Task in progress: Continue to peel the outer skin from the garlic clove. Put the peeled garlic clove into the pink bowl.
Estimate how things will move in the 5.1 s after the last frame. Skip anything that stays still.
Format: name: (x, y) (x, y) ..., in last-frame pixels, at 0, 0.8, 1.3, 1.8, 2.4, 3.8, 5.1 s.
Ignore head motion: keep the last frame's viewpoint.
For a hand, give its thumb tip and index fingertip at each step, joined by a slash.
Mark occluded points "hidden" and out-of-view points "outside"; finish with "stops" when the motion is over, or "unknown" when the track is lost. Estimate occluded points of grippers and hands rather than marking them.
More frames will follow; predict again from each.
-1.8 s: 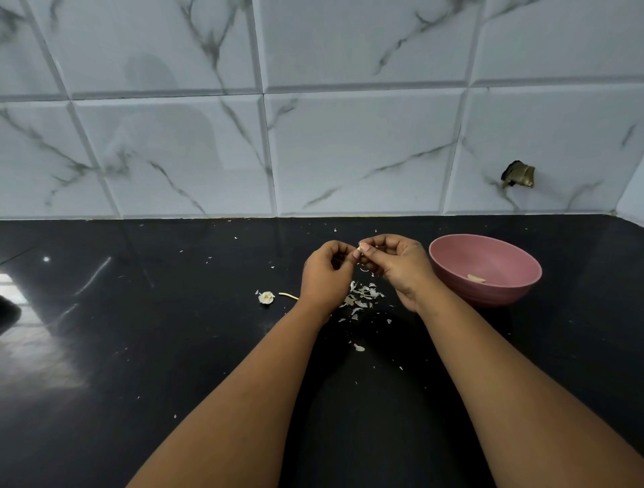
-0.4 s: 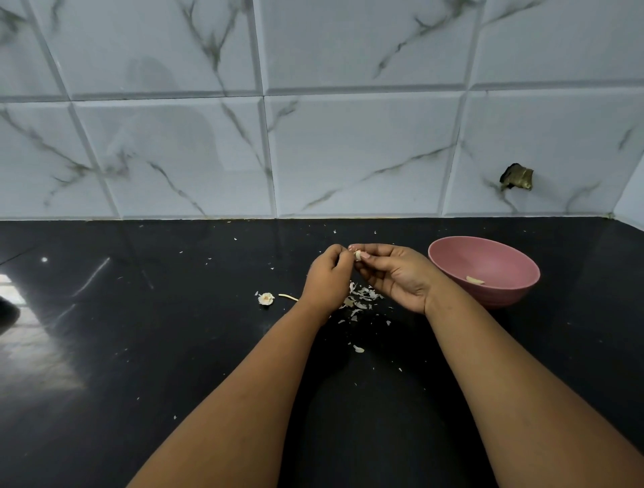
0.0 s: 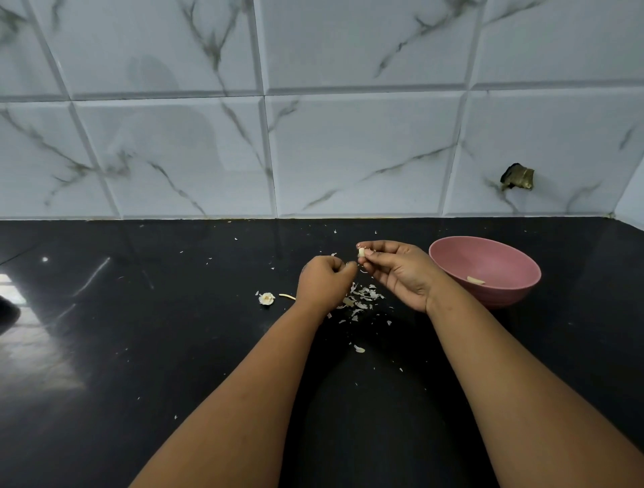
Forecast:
garlic clove: (361, 253) (355, 255) (354, 257) (356, 252) (362, 251) (324, 255) (356, 267)
left hand: (351, 265)/(342, 285) (356, 254)/(357, 260) (354, 261)/(353, 250) (358, 257)/(349, 245) (356, 254)/(358, 246) (327, 252)/(318, 259) (354, 267)/(352, 263)
right hand: (364, 255)/(358, 247) (355, 265)/(358, 256) (365, 261)/(371, 252) (358, 253)/(358, 248) (363, 255)/(362, 238) (412, 235)/(415, 236) (364, 266)/(355, 263)

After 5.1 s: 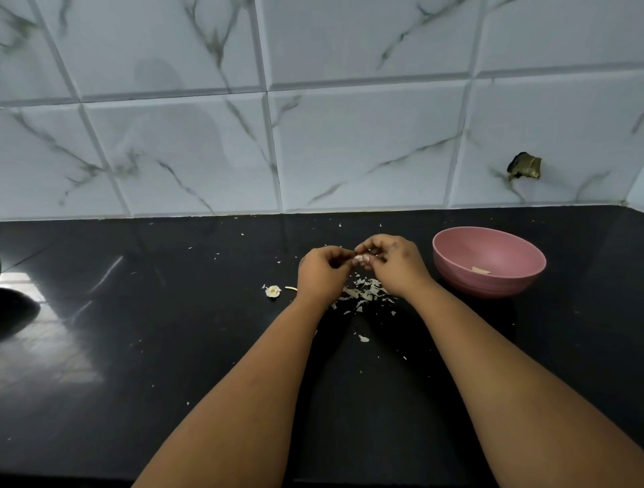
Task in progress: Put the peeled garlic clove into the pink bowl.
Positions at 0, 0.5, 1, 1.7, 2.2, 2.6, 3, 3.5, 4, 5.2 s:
garlic clove: (360, 259) (347, 250) (338, 249) hidden hidden (360, 239) (360, 242) (357, 243) (352, 247) (351, 249)
left hand: (358, 259)/(356, 255) (339, 250)/(349, 251) (331, 265)/(344, 254) (338, 262)/(349, 256) (341, 262)/(350, 256) (363, 249)/(362, 252) (358, 246)/(359, 247) (350, 245)/(354, 245) (351, 247)/(351, 240) (351, 248)/(346, 251)
right hand: (369, 258)/(359, 255) (365, 252)/(363, 250) (375, 266)/(369, 263) (377, 253)/(368, 256) (383, 262)/(374, 264) (364, 239)/(362, 233) (363, 243)/(359, 235) (360, 242)/(358, 238) (353, 251)/(351, 243) (352, 252)/(353, 244)

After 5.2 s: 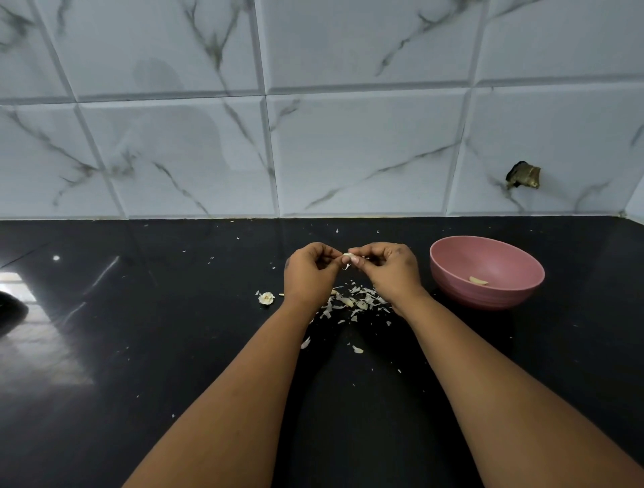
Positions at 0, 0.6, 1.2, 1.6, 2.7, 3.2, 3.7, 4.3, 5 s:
left hand: (347, 256)/(342, 258) (346, 255)/(347, 246) (345, 252)/(348, 255) (346, 255)/(343, 262) (346, 263)/(346, 259) (354, 266)/(358, 261) (356, 260)/(357, 258) (339, 252)/(343, 250) (347, 258)/(350, 255)
right hand: (348, 260)/(348, 252) (349, 258)/(354, 247) (350, 256)/(350, 251) (347, 260)/(347, 254) (357, 255)/(355, 248) (355, 259)/(352, 250) (355, 258)/(360, 255) (354, 253)/(356, 250) (363, 258)/(370, 256)

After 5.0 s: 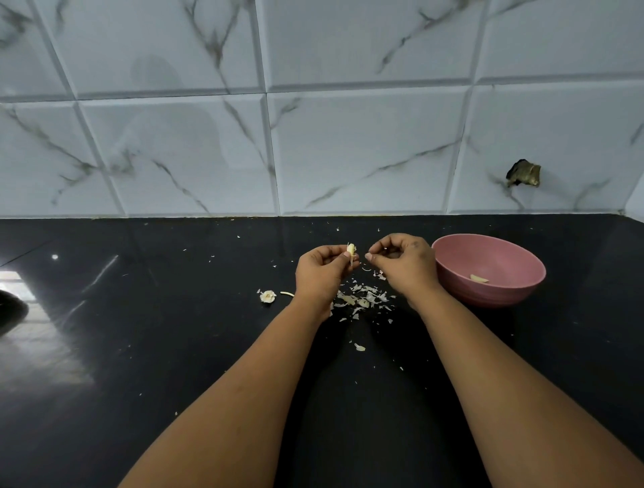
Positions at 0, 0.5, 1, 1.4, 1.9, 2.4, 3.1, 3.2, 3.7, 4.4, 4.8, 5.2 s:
right hand: (365, 256)/(372, 254) (368, 252)/(361, 249) (358, 251)/(360, 251) (364, 248)/(359, 249) (360, 260)/(364, 260) (358, 258)/(359, 258) (365, 253)/(358, 260) (364, 250)/(357, 256) (359, 257)/(354, 249) (357, 255)/(363, 241) (358, 253)/(374, 240) (373, 251)/(365, 247)

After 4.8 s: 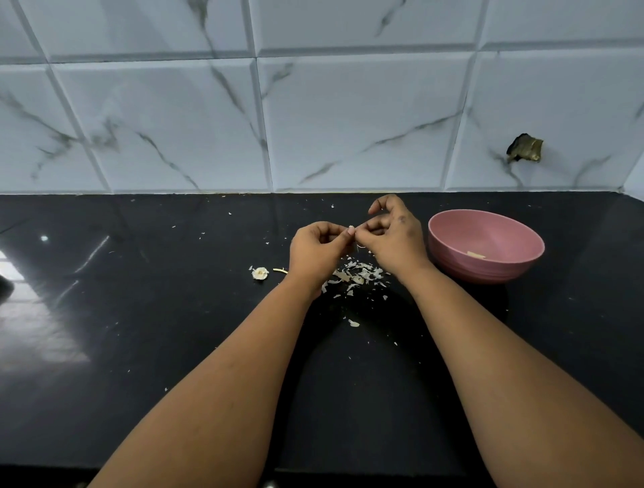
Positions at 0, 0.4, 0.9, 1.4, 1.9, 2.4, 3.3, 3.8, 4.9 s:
left hand: (352, 230)/(352, 236) (343, 228)/(346, 227) (341, 228)/(341, 227) (346, 233)/(348, 238) (348, 232)/(348, 237) (343, 230)/(345, 233) (350, 237)/(342, 247) (348, 226)/(345, 219) (355, 234)/(353, 225)
right hand: (353, 228)/(370, 215) (368, 227)/(360, 222) (344, 237)/(348, 234) (348, 234)/(348, 229) (346, 233)/(348, 229) (349, 232)/(348, 226) (358, 226)/(362, 217) (349, 231)/(349, 225) (356, 225)/(356, 233)

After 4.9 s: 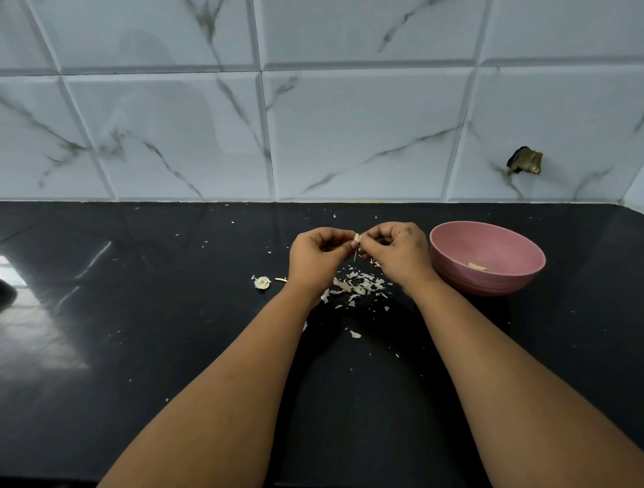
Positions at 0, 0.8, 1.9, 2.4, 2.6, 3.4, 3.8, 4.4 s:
left hand: (357, 245)/(355, 236) (356, 245)/(354, 238) (354, 246)/(352, 236) (355, 243)/(356, 235) (356, 244)/(358, 236) (358, 248)/(357, 239) (347, 234)/(340, 228) (344, 240)/(348, 232)
right hand: (357, 236)/(358, 244) (362, 235)/(358, 242) (353, 242)/(355, 234) (355, 241)/(360, 238) (355, 244)/(360, 239) (355, 246)/(361, 245) (355, 236)/(359, 236) (356, 237)/(366, 224)

